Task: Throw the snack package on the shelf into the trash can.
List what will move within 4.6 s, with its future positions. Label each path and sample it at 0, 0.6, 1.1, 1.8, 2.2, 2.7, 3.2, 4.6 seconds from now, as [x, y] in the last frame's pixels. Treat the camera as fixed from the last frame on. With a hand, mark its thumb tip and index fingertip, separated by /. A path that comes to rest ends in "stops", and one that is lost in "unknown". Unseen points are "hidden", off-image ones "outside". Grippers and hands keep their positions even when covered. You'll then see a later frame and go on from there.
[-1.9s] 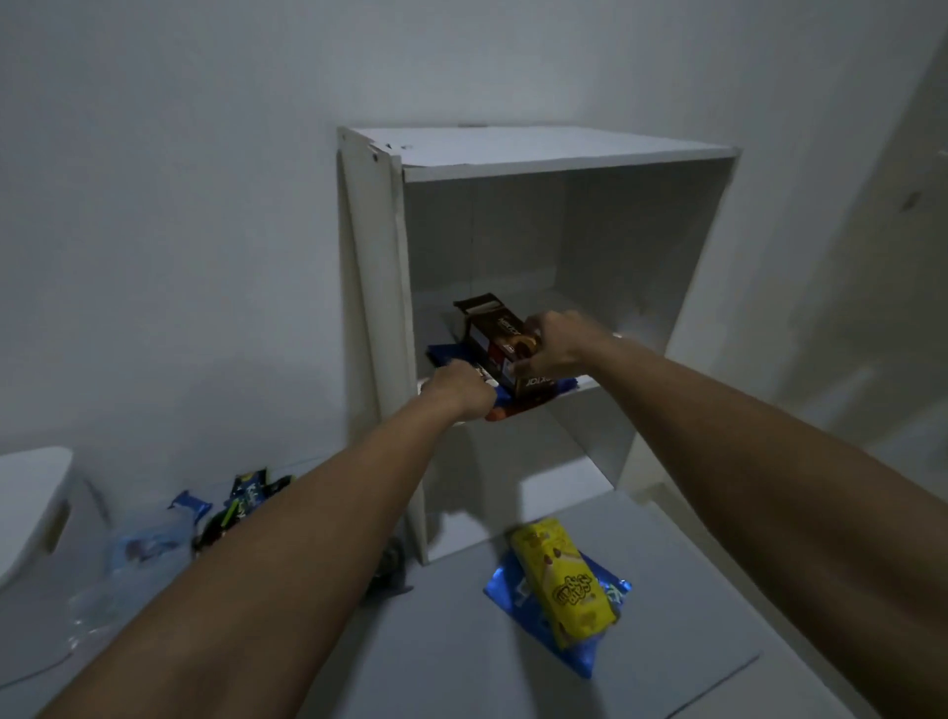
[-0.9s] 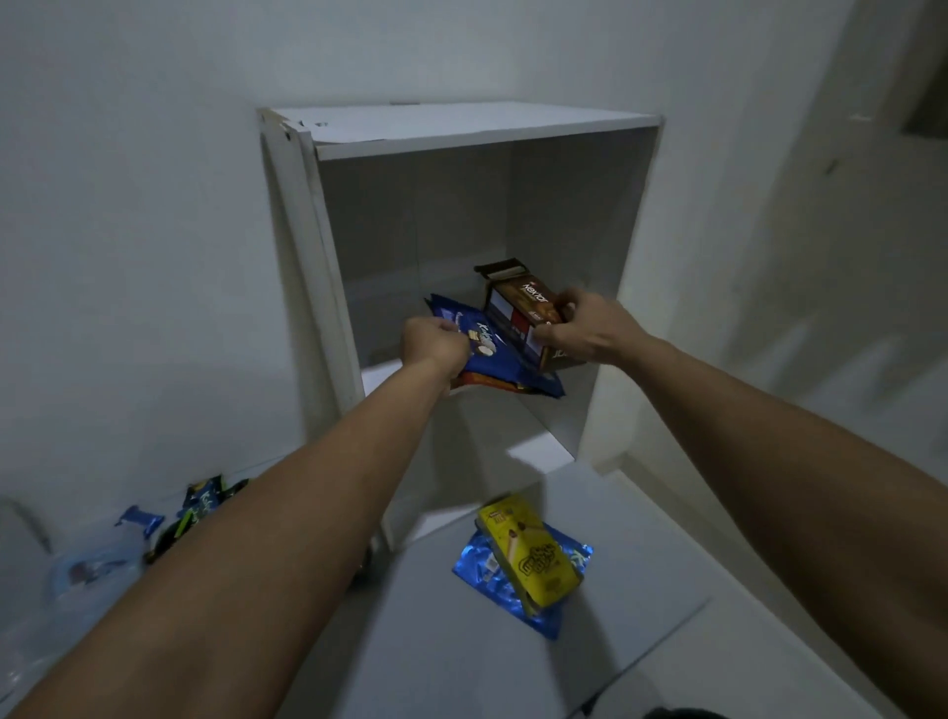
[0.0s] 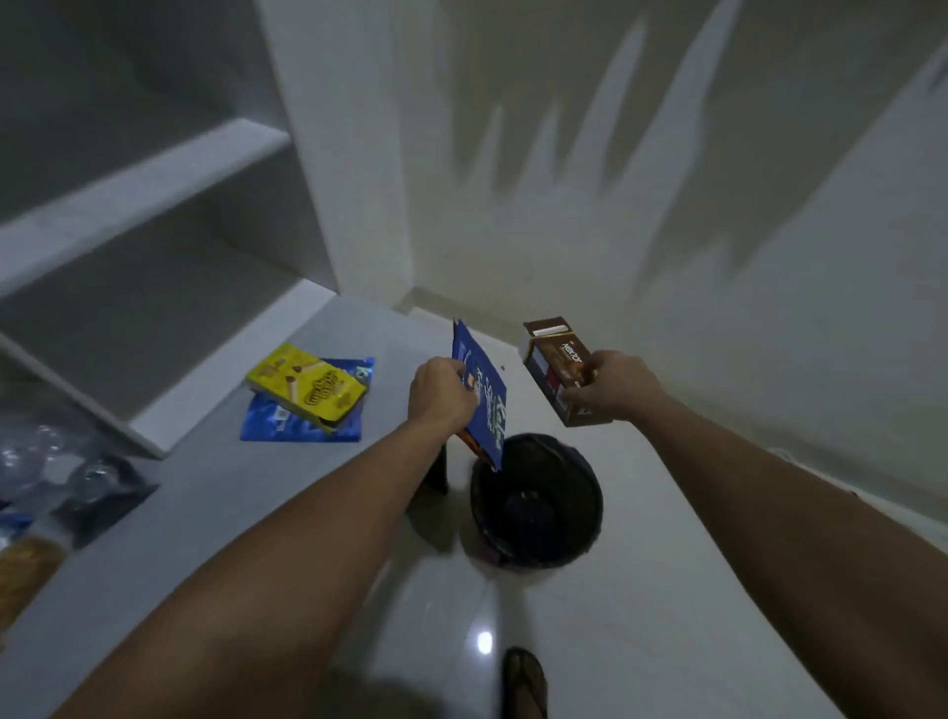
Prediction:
brown snack box: [561, 371] [562, 470] [530, 520] [530, 520] [530, 520] [530, 520] hidden hidden
blue and orange snack wrappers: [481, 394] [505, 479] [503, 520] [503, 520] [503, 520] [503, 520] [503, 520] hidden
yellow snack box: [307, 384] [307, 384] [307, 384] [307, 384] [292, 380] [401, 335] [574, 390] [581, 496]
blue snack pouch: [304, 415] [304, 415] [304, 415] [304, 415] [309, 419] [372, 381] [533, 422] [560, 485]
left hand: [468, 394]/[470, 391] [511, 461]/[516, 463] [514, 431]/[496, 414] [281, 391]/[270, 392] [270, 418]/[251, 426] [336, 381]/[340, 365] [498, 396]/[493, 397] [511, 389]/[479, 383]
right hand: [562, 394]/[576, 377] [566, 472]/[581, 458] [560, 434]/[575, 434] [361, 382]/[376, 363] [311, 422]/[329, 377] [408, 367]/[435, 334] [577, 419]/[600, 396] [531, 387]/[546, 359]

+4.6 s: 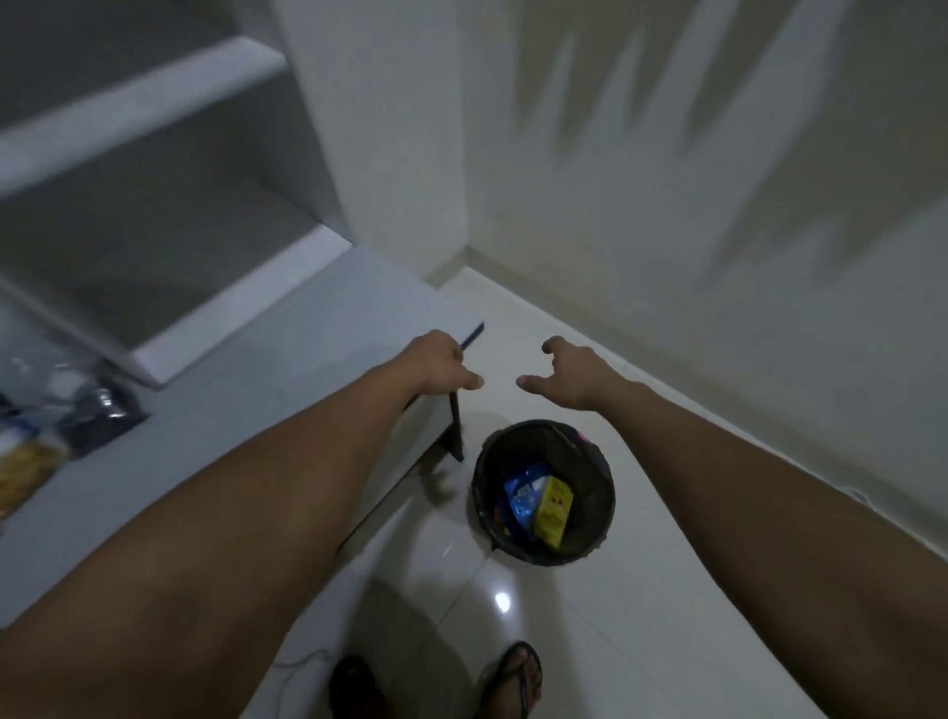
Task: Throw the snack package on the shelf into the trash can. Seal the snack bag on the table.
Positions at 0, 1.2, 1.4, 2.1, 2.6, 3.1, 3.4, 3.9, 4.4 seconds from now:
left hand: [488, 379]/[461, 365] outside outside outside outside outside outside outside outside
right hand: [516, 380]/[548, 349] outside outside outside outside outside outside outside outside

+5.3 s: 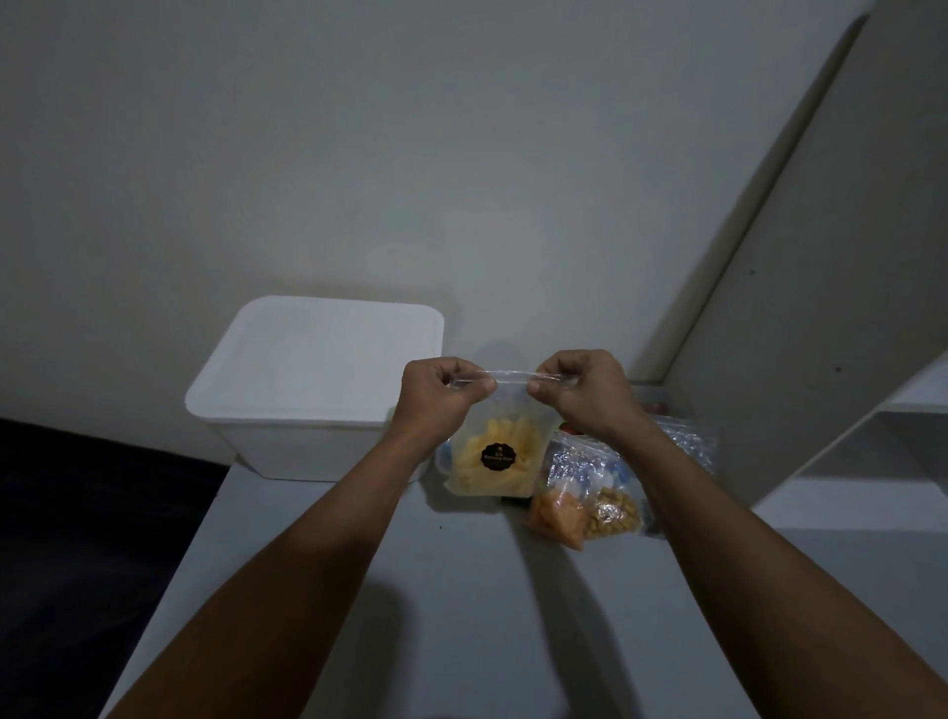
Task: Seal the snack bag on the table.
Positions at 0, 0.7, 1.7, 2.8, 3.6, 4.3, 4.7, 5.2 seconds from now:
zip bag of yellow sticks: [499, 440] [502, 448] [491, 439] [501, 452] [483, 485] [472, 493] [480, 494] [441, 489]
left hand: [493, 381]/[489, 379] [503, 393]/[499, 390] [473, 381]/[467, 380] [499, 407]/[499, 408] [460, 446]/[462, 449] [445, 472]/[427, 461] [431, 467]/[437, 466] [391, 474]/[358, 463]
right hand: [526, 383]/[531, 385] [516, 390]/[518, 393] [539, 410]/[552, 409] [536, 416]/[536, 422] [521, 419]/[530, 433] [528, 458]/[520, 434] [518, 458]/[515, 456] [483, 442]/[479, 423]

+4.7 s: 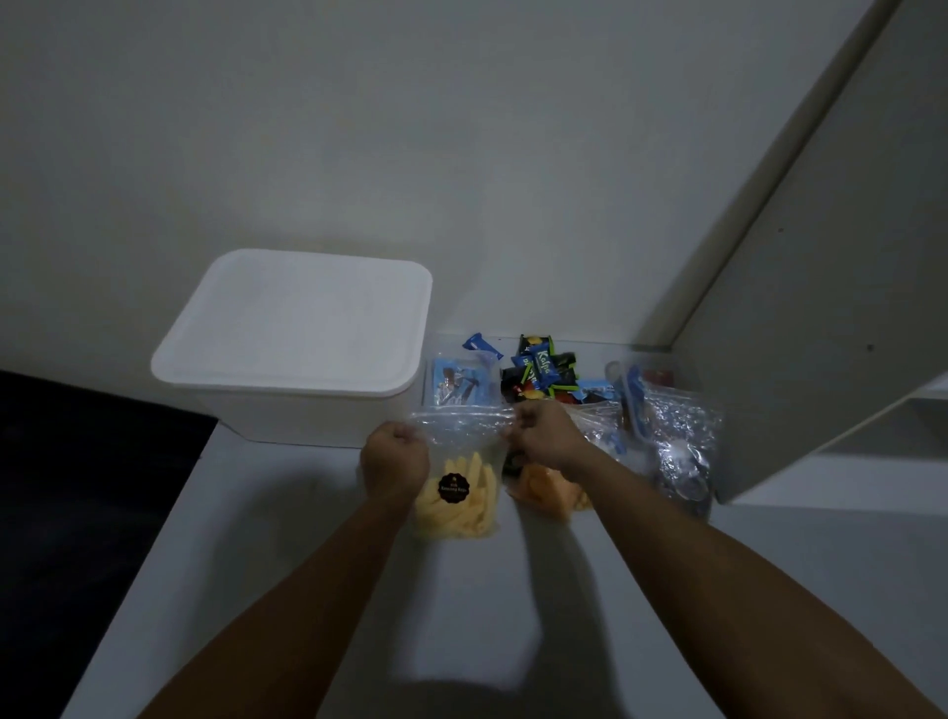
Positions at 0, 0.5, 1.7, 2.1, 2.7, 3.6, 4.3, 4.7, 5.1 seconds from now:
zip bag of yellow sticks: [458, 474] [415, 469] stops
zip bag of orange snacks: [548, 486] [548, 486] [564, 455] [554, 467] [566, 482] [536, 475] [484, 517] [443, 523] [443, 521]
left hand: [413, 438]/[420, 437] [369, 446]/[335, 433] [528, 446]/[518, 424] [517, 428]/[512, 416] [529, 418]/[526, 414] [508, 408]/[503, 402] [424, 445]/[430, 446] [409, 455]/[412, 481] [423, 469]/[427, 471]
right hand: [506, 431]/[504, 428] [470, 414]/[466, 392] [585, 427]/[574, 413] [574, 416]/[570, 405] [561, 412]/[567, 417] [546, 409]/[542, 399] [494, 432]/[494, 429] [460, 454]/[457, 445] [460, 464]/[458, 467]

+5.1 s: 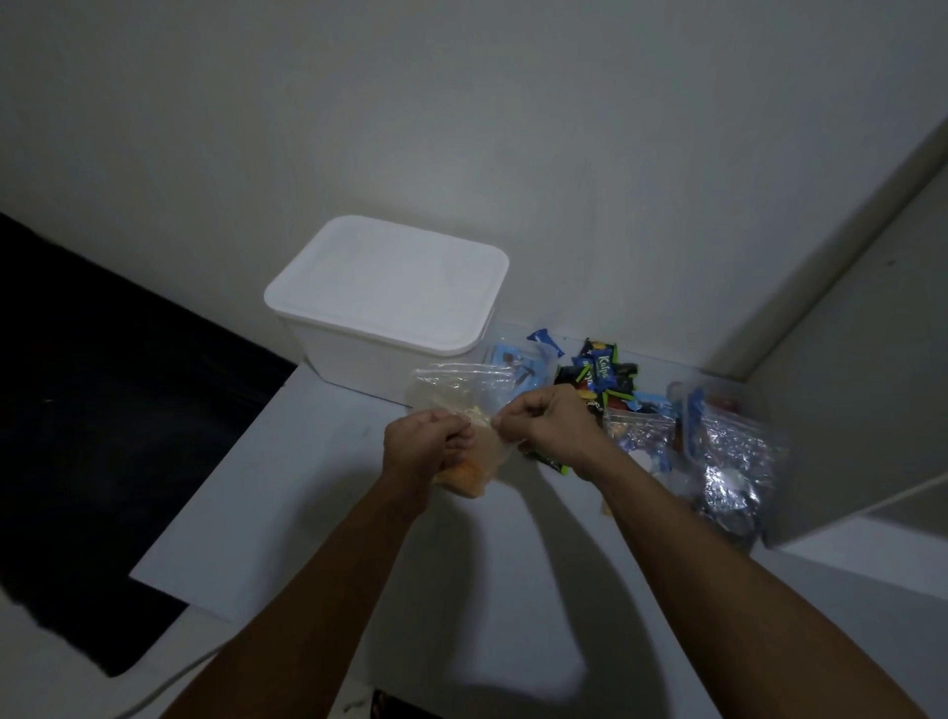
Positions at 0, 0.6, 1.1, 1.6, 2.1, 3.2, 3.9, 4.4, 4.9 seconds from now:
zip bag of orange snacks: [471, 457] [459, 478] [477, 481] stops
zip bag of golden nuts: [637, 448] [637, 448] [643, 463] [637, 449] [627, 414] [612, 399] [608, 404] [618, 410] [605, 399]
left hand: [464, 422]/[468, 424] [434, 445]/[420, 431] [566, 444]/[566, 426] [594, 457]/[597, 448] [591, 421]/[573, 374] [592, 366]/[592, 359] [605, 359]/[604, 354] [617, 363]/[614, 360] [586, 349]/[581, 348]
right hand: [498, 424]/[496, 427] [504, 396]/[506, 408] [633, 447]/[643, 449] [637, 455]/[650, 439] [647, 408]/[640, 406] [643, 372]/[642, 370] [623, 363]/[630, 367] [626, 360]/[630, 366] [638, 368]/[646, 366]

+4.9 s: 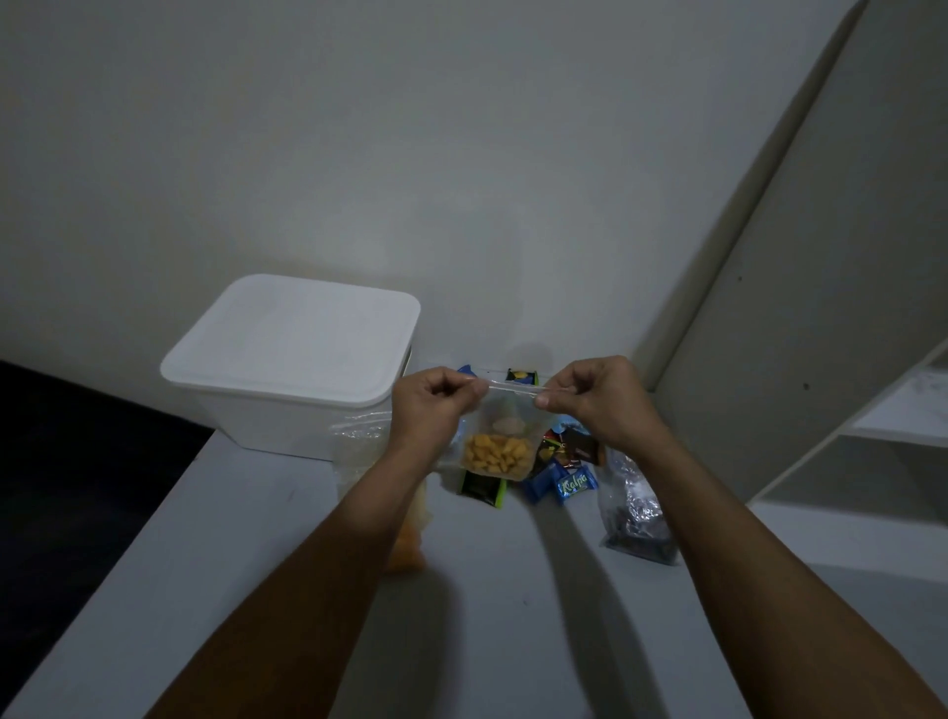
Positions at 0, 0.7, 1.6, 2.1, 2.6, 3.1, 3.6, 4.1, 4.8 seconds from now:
zip bag of golden nuts: [502, 434] [497, 432] [409, 536] [402, 571] stops
zip bag of dark cookies: [637, 507] [637, 507] [637, 507] [637, 507] [648, 479] [629, 473] [548, 440] [404, 476] [215, 576]
left hand: [486, 386]/[482, 386] [493, 392]/[501, 399] [385, 517]/[380, 515] [411, 482]/[415, 457] [602, 487]/[599, 484] [603, 476]/[610, 450] [528, 421]/[537, 401] [463, 398]/[461, 389] [413, 419]/[405, 416]
right hand: [535, 399]/[542, 396] [525, 392]/[527, 394] [441, 517]/[436, 520] [490, 486]/[487, 486] [650, 469]/[661, 467] [657, 459]/[665, 462] [591, 431]/[586, 420] [523, 406]/[527, 404] [448, 418]/[450, 429]

